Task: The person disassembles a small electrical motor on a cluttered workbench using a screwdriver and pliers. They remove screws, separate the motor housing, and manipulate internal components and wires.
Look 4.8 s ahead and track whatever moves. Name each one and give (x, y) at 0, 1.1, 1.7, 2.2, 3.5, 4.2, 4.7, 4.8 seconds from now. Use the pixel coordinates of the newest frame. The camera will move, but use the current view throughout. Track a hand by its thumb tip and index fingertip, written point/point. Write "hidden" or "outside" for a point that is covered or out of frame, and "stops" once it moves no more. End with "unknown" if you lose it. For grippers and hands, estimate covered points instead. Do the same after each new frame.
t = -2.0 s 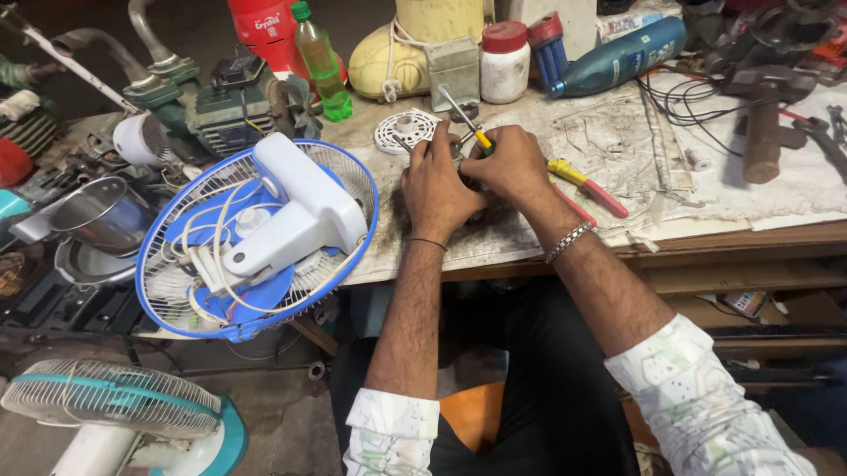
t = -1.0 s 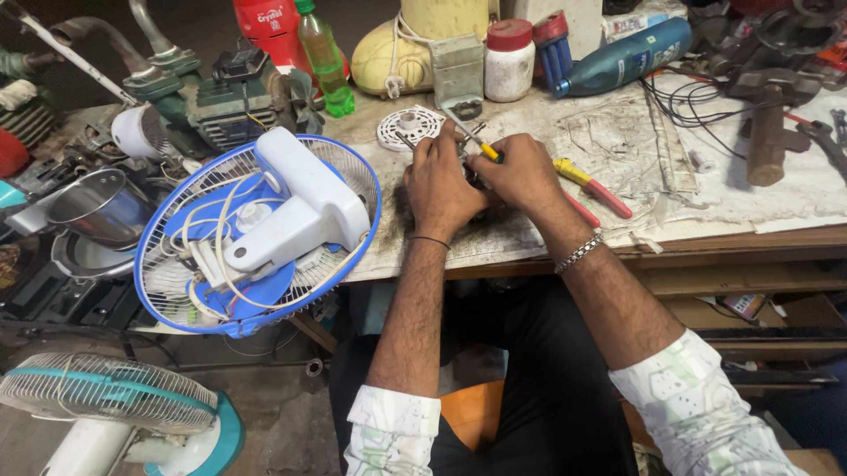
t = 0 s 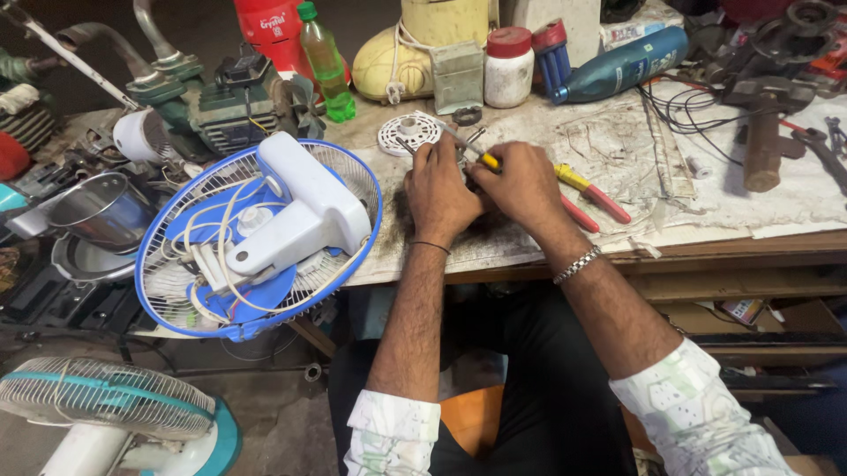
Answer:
left hand: (488, 191)/(454, 129) (478, 184)/(453, 126) (484, 188)/(451, 132) (484, 182)/(451, 128) (476, 187)/(451, 126) (475, 182)/(451, 132) (475, 185)/(450, 129) (473, 178)/(451, 124)

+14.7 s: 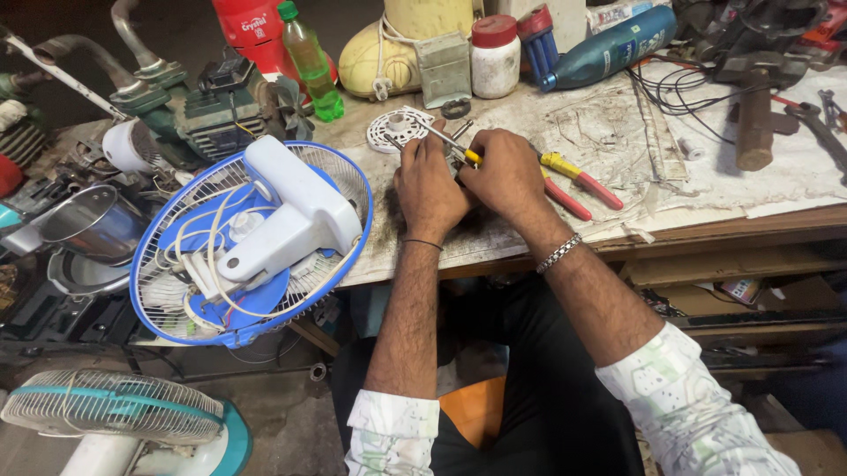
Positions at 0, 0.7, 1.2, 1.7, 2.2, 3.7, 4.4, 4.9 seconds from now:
screwdriver with green and yellow handle: (468, 153) (471, 154) (475, 151) (477, 151) (474, 154) (485, 145) (620, 130) (500, 185)
left hand: (466, 180)/(439, 122) (467, 182)/(433, 129) (464, 180)/(438, 122) (465, 179)/(440, 123) (472, 181)/(437, 125) (491, 188)/(438, 119) (484, 175)/(405, 130) (489, 183)/(418, 141)
right hand: (468, 170)/(476, 160) (465, 165)/(479, 161) (467, 167)/(481, 161) (465, 168)/(479, 162) (466, 166)/(479, 163) (476, 163)/(488, 157) (605, 142)/(621, 132) (516, 212)/(506, 177)

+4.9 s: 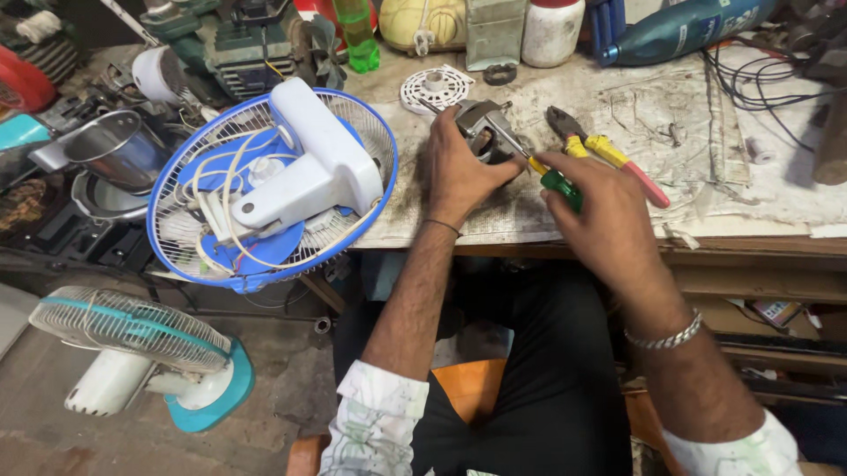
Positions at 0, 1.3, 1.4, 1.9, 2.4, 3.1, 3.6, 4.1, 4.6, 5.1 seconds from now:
screwdriver with green and yellow handle: (535, 164) (512, 174) (512, 173) (512, 173) (509, 175) (507, 178) (507, 178) (517, 176) (507, 179) (513, 176)
right hand: (547, 196)/(544, 156) (536, 211)/(523, 180) (537, 211)/(524, 179) (536, 209)/(523, 180) (535, 210)/(519, 181) (530, 214)/(516, 182) (531, 213)/(517, 182) (523, 194)/(518, 174) (515, 198)/(532, 175) (522, 200)/(534, 180)

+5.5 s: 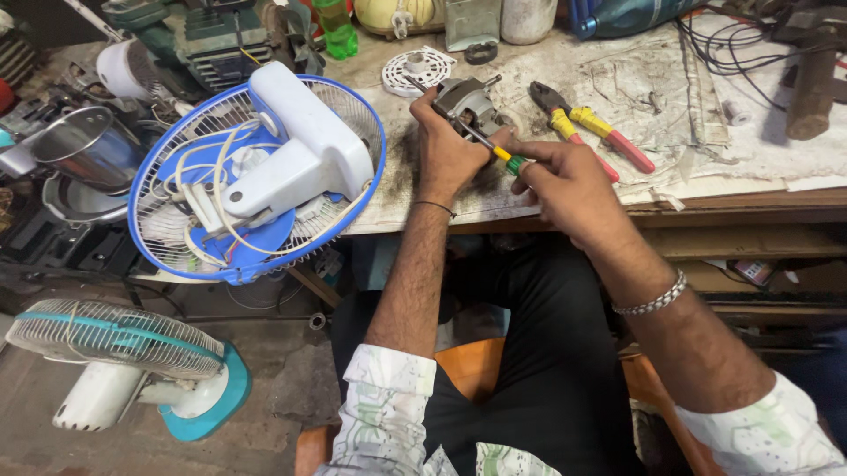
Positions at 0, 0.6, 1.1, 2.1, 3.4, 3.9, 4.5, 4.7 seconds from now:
right hand: (524, 172)/(507, 149) (513, 178)/(530, 154) (520, 177)/(517, 150) (511, 185)/(511, 164) (519, 174)/(529, 163) stops

